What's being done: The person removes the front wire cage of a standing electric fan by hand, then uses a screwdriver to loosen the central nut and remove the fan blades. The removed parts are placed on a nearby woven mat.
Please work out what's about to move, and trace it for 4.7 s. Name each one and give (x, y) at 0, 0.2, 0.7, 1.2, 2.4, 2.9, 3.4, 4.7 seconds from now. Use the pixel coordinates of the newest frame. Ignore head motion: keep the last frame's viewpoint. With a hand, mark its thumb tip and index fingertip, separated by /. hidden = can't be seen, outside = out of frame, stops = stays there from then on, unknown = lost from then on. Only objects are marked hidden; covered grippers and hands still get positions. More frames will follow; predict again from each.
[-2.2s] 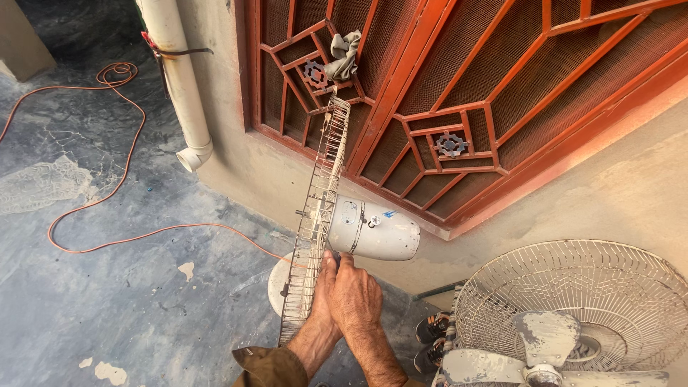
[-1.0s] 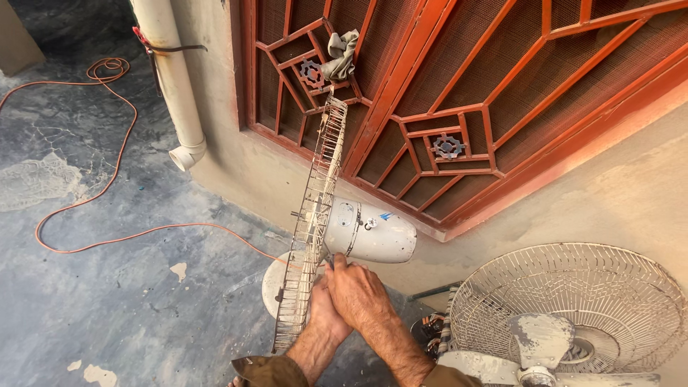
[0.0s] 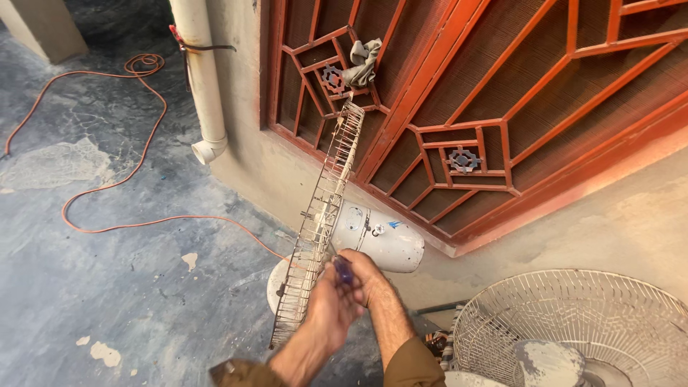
left hand: (334, 274)/(351, 276) (350, 289)/(353, 283) (344, 308)/(339, 273) (322, 306)/(317, 286) (348, 294)/(335, 282) (334, 305)/(333, 275) (324, 291)/(322, 268) (320, 284)/(327, 259)
right hand: (341, 251)/(334, 265) (337, 248)/(331, 257) (321, 247)/(318, 251) (346, 246)/(343, 245) (363, 257)/(377, 221) stops

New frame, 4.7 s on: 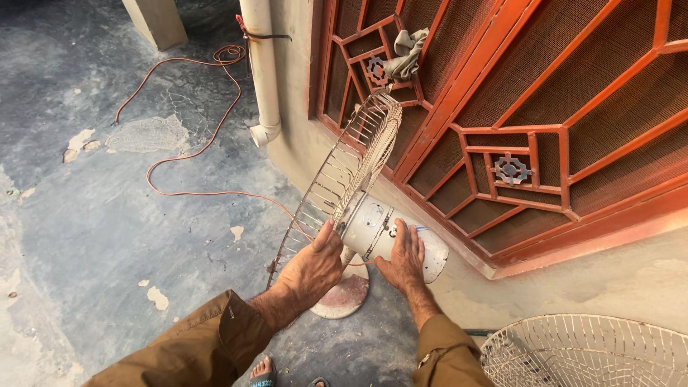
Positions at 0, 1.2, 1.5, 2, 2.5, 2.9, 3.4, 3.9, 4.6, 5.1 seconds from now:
left hand: (323, 270)/(334, 247) (327, 267)/(329, 248) (334, 269)/(330, 255) (344, 272)/(338, 258) (340, 273)/(341, 251) (332, 267)/(330, 250) (340, 264)/(337, 248) (333, 265)/(341, 245) (326, 265)/(328, 253) (332, 262)/(327, 250)
right hand: (378, 261)/(399, 220) (386, 256)/(403, 219) (384, 253)/(403, 215) (385, 256)/(402, 218) (386, 256)/(402, 218) (387, 257)/(402, 217) (371, 249)/(366, 244) (350, 235)/(331, 235) stops

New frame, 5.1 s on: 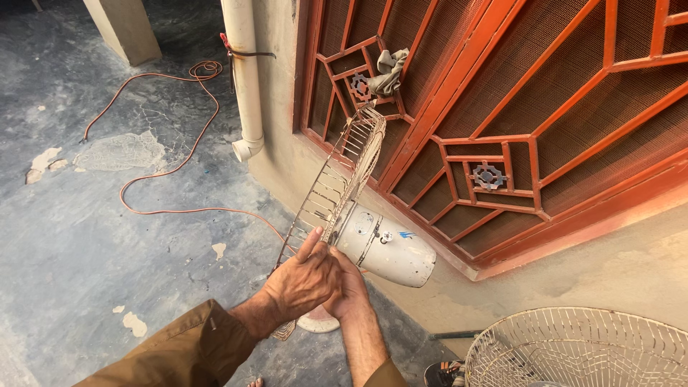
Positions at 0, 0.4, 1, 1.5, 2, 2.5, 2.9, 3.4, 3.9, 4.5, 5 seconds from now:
purple-handled screwdriver: hidden hidden hidden hidden hidden hidden hidden hidden hidden (327, 263) (343, 220)
left hand: (325, 276)/(319, 264) (323, 289)/(327, 277) (333, 292)/(329, 277) (328, 286)/(335, 275) (331, 282)/(329, 275) (332, 285)/(338, 276) (333, 285)/(333, 277) (331, 283)/(335, 275) (330, 284)/(335, 272) (333, 294)/(324, 280) (345, 252)/(334, 236)
right hand: (335, 249)/(322, 248) (329, 246)/(319, 251) (336, 257)/(326, 256) (343, 254)/(330, 254) (343, 258)/(332, 256) (345, 253)/(331, 251) (345, 253)/(333, 252) (346, 251)/(333, 251) (346, 251)/(350, 244) (340, 246)/(343, 234) (338, 244)/(342, 235)

